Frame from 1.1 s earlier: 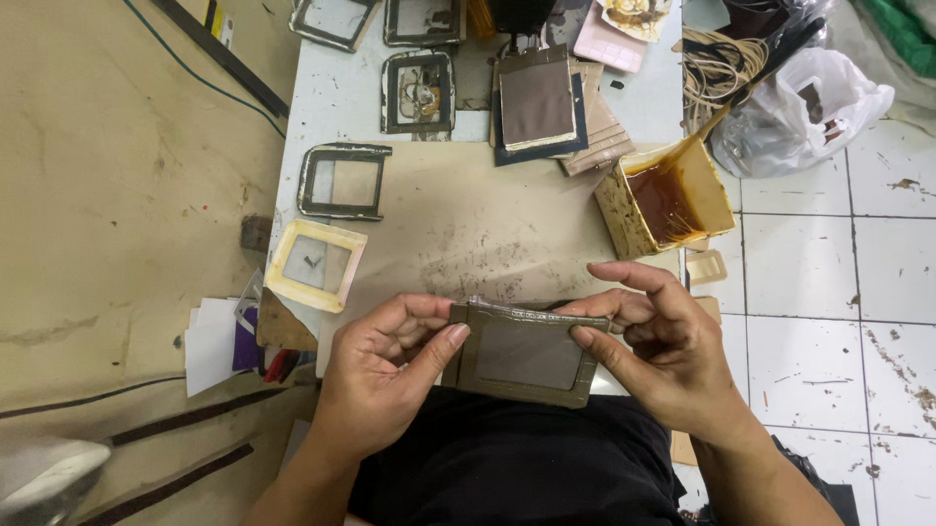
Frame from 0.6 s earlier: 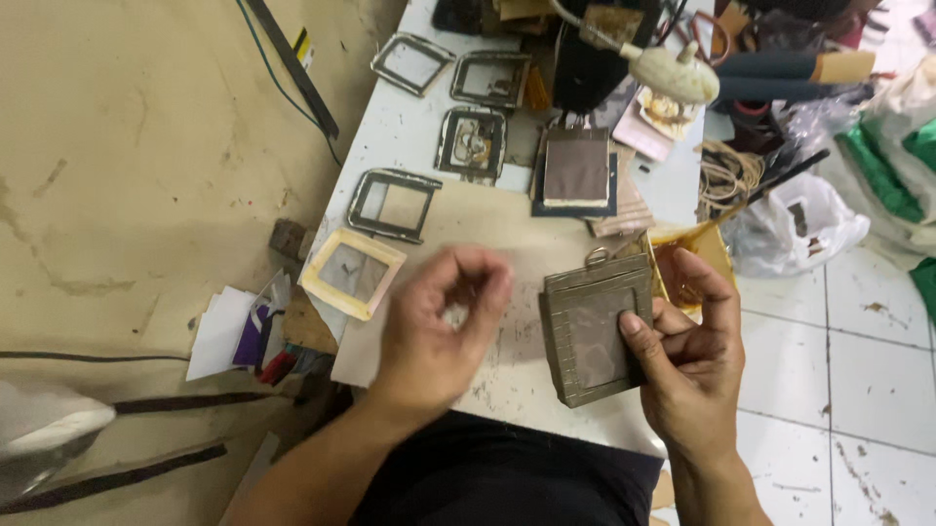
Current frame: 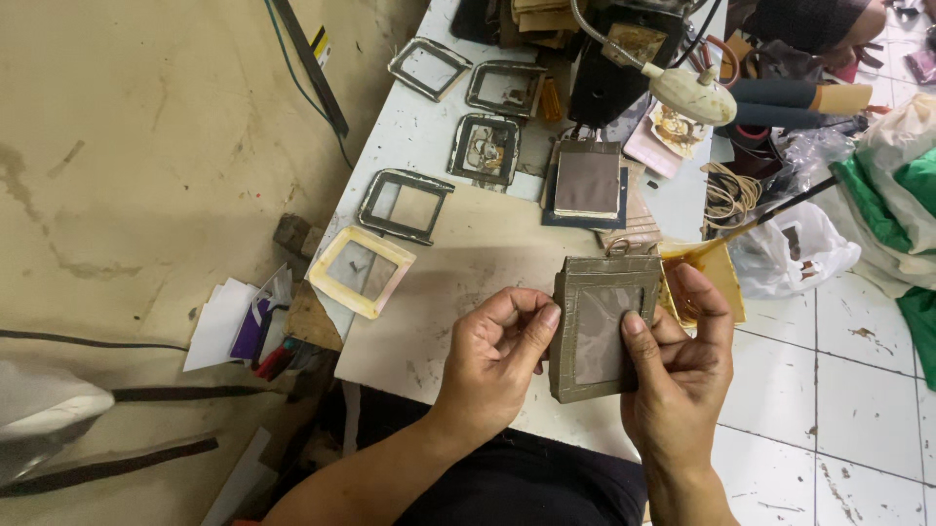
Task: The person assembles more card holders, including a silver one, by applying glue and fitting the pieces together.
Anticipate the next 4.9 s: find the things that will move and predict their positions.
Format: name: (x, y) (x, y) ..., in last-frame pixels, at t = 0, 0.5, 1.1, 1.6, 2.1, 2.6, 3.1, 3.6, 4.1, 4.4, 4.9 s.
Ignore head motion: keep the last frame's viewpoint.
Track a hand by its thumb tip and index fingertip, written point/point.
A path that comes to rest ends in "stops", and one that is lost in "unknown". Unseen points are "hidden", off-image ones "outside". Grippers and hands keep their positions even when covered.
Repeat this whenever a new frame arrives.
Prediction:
left hand: (555, 312)/(557, 325) (563, 316)/(556, 327) (546, 302)/(554, 309) (550, 309)/(557, 317) (546, 293)/(553, 297) (552, 296)/(556, 312) (552, 340)/(553, 364) (562, 350)/(558, 376) (560, 363)/(560, 388) (562, 369)/(561, 389) (553, 366)/(554, 391)
right hand: (633, 322)/(684, 276) (628, 331)/(682, 291) (621, 329)/(665, 287) (621, 331)/(664, 290) (621, 337)/(669, 300) (618, 337)/(662, 300) (633, 325)/(681, 291) (632, 318)/(678, 286) stops

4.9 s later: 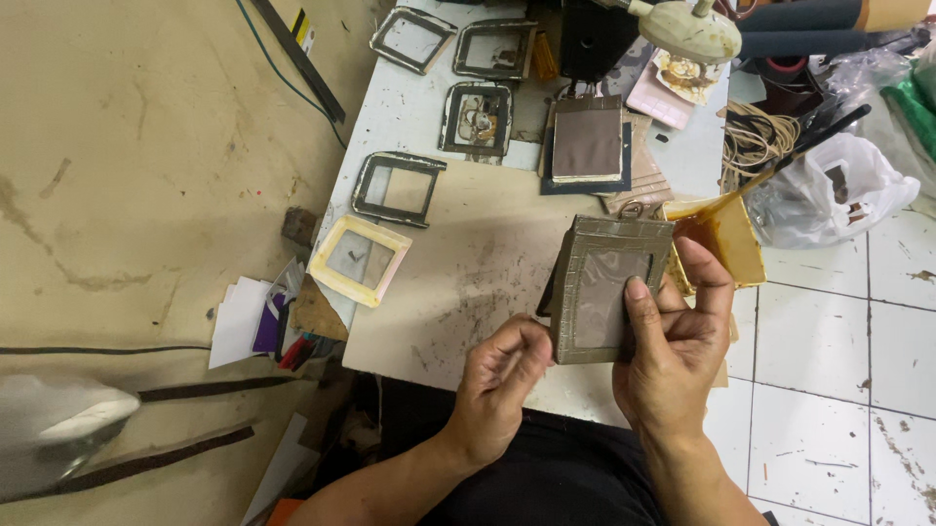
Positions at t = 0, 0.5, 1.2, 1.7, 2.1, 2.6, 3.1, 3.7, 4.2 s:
olive-brown leather card holder: (608, 291) (597, 295) (569, 313) (545, 373) (556, 389) (548, 384) (533, 352) (464, 292) (542, 305)
left hand: (545, 343)/(549, 369) (564, 351)/(532, 369) (536, 367)/(506, 389) (520, 367)/(515, 347) (516, 362)/(515, 349) (496, 331)/(488, 347) (495, 347)/(504, 296) (436, 283)/(452, 272) (535, 325)/(533, 284)
right hand: (637, 285)/(683, 251) (625, 290)/(670, 254) (607, 306)/(643, 258) (581, 375)/(626, 303) (612, 380)/(648, 317) (605, 347)/(619, 296) (583, 312)/(594, 266) (575, 323)/(587, 285) (570, 328)/(614, 266)

